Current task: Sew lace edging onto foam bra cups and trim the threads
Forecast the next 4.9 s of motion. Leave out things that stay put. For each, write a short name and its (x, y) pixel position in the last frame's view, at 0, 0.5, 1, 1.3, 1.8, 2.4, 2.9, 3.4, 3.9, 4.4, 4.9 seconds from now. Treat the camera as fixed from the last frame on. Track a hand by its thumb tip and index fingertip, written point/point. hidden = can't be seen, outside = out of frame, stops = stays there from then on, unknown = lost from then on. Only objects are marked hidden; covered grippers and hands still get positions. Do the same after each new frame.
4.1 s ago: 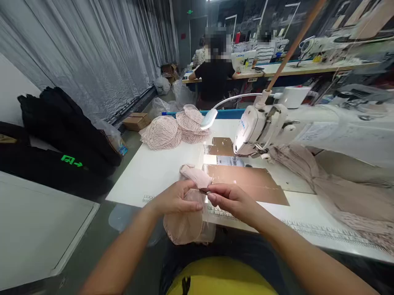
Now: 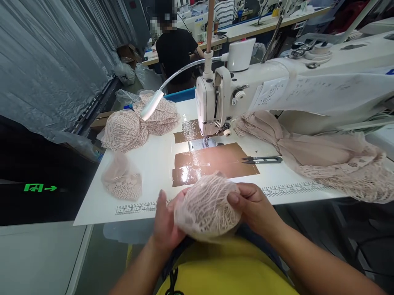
pink lace foam bra cup: (207, 206) (206, 203) (197, 212) (199, 210) (201, 207) (203, 201) (174, 151) (197, 165) (192, 158) (192, 156) (190, 152)
left hand: (171, 192)/(199, 195) (195, 242)/(197, 249) (195, 214)/(195, 203) (193, 208)/(194, 202) (196, 193)/(197, 199) (201, 184)/(198, 191) (185, 147)/(184, 156) (206, 155)/(208, 160) (204, 152)/(209, 148) (204, 151)/(212, 145) (202, 149)/(209, 144)
right hand: (224, 197)/(222, 207) (224, 182)/(229, 189) (201, 205)/(205, 212) (200, 198)/(207, 206) (202, 189)/(202, 189) (202, 181)/(208, 186) (226, 153)/(224, 158) (216, 157)/(211, 160) (216, 152)/(209, 153) stops

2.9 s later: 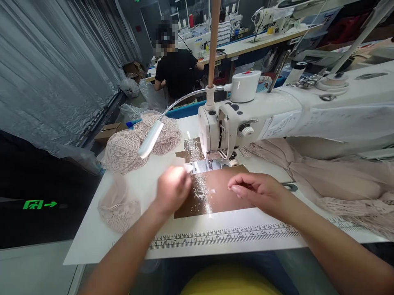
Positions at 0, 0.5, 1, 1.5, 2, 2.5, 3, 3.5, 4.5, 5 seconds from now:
pink lace foam bra cup: (175, 182) (200, 194) (195, 185) (194, 182) (193, 178) (191, 176) (169, 197) (133, 209) stops
pink lace foam bra cup: (118, 206) (118, 206) (118, 206) (118, 206) (118, 206) (118, 206) (118, 206) (121, 222) (196, 262) (224, 268)
left hand: (187, 175)/(186, 184) (211, 184)/(212, 188) (208, 178)/(213, 172) (208, 176)/(216, 170) (206, 173)/(213, 168) (204, 175)/(206, 162) (150, 186)/(146, 175) (87, 241)/(96, 242) (183, 287)/(186, 232) outside/(199, 237)
right hand: (234, 186)/(231, 191) (222, 184)/(216, 186) (221, 177)/(214, 176) (222, 175)/(215, 175) (224, 178)/(214, 177) (222, 177)/(210, 172) (218, 178)/(210, 176) (192, 221)/(186, 188) (212, 274)/(207, 276) unknown

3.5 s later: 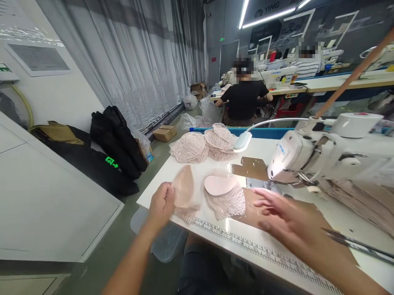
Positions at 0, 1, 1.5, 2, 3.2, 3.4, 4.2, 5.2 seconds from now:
pink lace foam bra cup: (185, 193) (245, 258) (288, 269) (281, 270) (256, 244) (257, 251) (260, 277) (254, 260)
left hand: (173, 190)/(174, 195) (238, 262)/(250, 223) (252, 264)/(269, 228) (249, 255)/(256, 245) (250, 235)/(256, 225) (272, 278)/(274, 260) (234, 245)/(223, 251) (264, 258)/(248, 248)
right hand: (259, 216)/(254, 190) (273, 267)/(267, 266) unknown

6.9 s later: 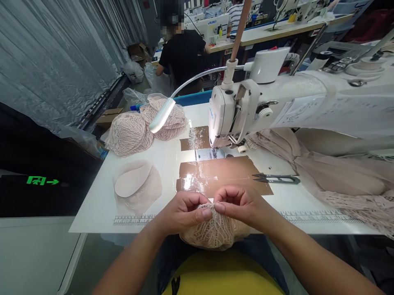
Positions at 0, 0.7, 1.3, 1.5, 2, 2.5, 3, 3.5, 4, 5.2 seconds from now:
pink lace foam bra cup: (211, 229) (150, 174) (195, 165) (195, 165) (195, 160) (194, 158) (191, 159) (205, 193) (208, 190) (201, 175)
left hand: (209, 212)/(210, 215) (161, 150)/(161, 155) (219, 169)/(218, 177) (214, 166)/(217, 163) (210, 162)/(217, 156) (210, 159)/(215, 153) (197, 158)/(204, 150) (210, 181)/(214, 173) (214, 175)/(216, 162) (205, 172)/(206, 177)
right hand: (214, 209)/(219, 210) (243, 173)/(237, 176) (224, 172)/(220, 174) (226, 168)/(217, 167) (229, 165)/(217, 163) (231, 167)/(217, 163) (228, 166)/(214, 162) (230, 166)/(219, 168) (229, 169)/(220, 167) (229, 164)/(219, 164)

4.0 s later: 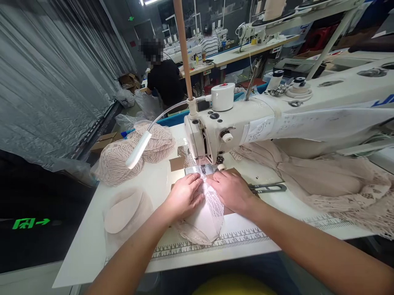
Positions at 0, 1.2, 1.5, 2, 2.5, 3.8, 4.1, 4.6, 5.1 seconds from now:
pink lace foam bra cup: (200, 211) (190, 197) (188, 196) (187, 196) (187, 196) (187, 196) (186, 195) (186, 193) (183, 179)
left hand: (203, 195)/(204, 180) (194, 194)/(196, 198) (197, 199)/(203, 198) (200, 205)/(212, 197) (200, 203)/(210, 198) (195, 202)/(207, 187) (194, 198)/(206, 184) (192, 195)/(206, 181) (191, 182)/(201, 171)
right hand: (218, 185)/(210, 184) (216, 181)/(208, 182) (223, 206)/(215, 208) (226, 208)/(213, 207) (226, 208)/(213, 206) (223, 199)/(214, 198) (224, 198)/(215, 197) (221, 195)/(214, 197) (214, 184)/(208, 186)

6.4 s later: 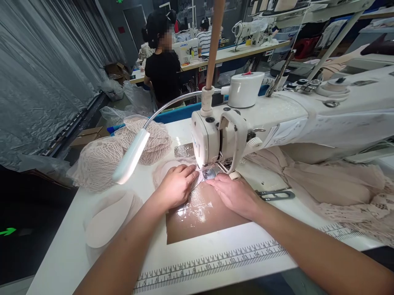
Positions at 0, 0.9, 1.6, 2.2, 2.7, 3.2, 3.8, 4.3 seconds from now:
pink lace foam bra cup: (177, 180) (192, 207) (188, 194) (186, 189) stops
left hand: (192, 183)/(200, 173) (207, 202)/(207, 188) (197, 194)/(207, 182) (200, 192)/(208, 183) (199, 188)/(205, 178) (202, 198)/(207, 185) (199, 195)/(205, 191) (200, 199)/(207, 189)
right hand: (218, 185)/(207, 184) (219, 187)/(208, 187) (218, 187)/(210, 187) (215, 187)/(209, 188) (216, 186)/(206, 183) (216, 186)/(206, 184) (214, 193)/(205, 191) (215, 192)/(210, 194)

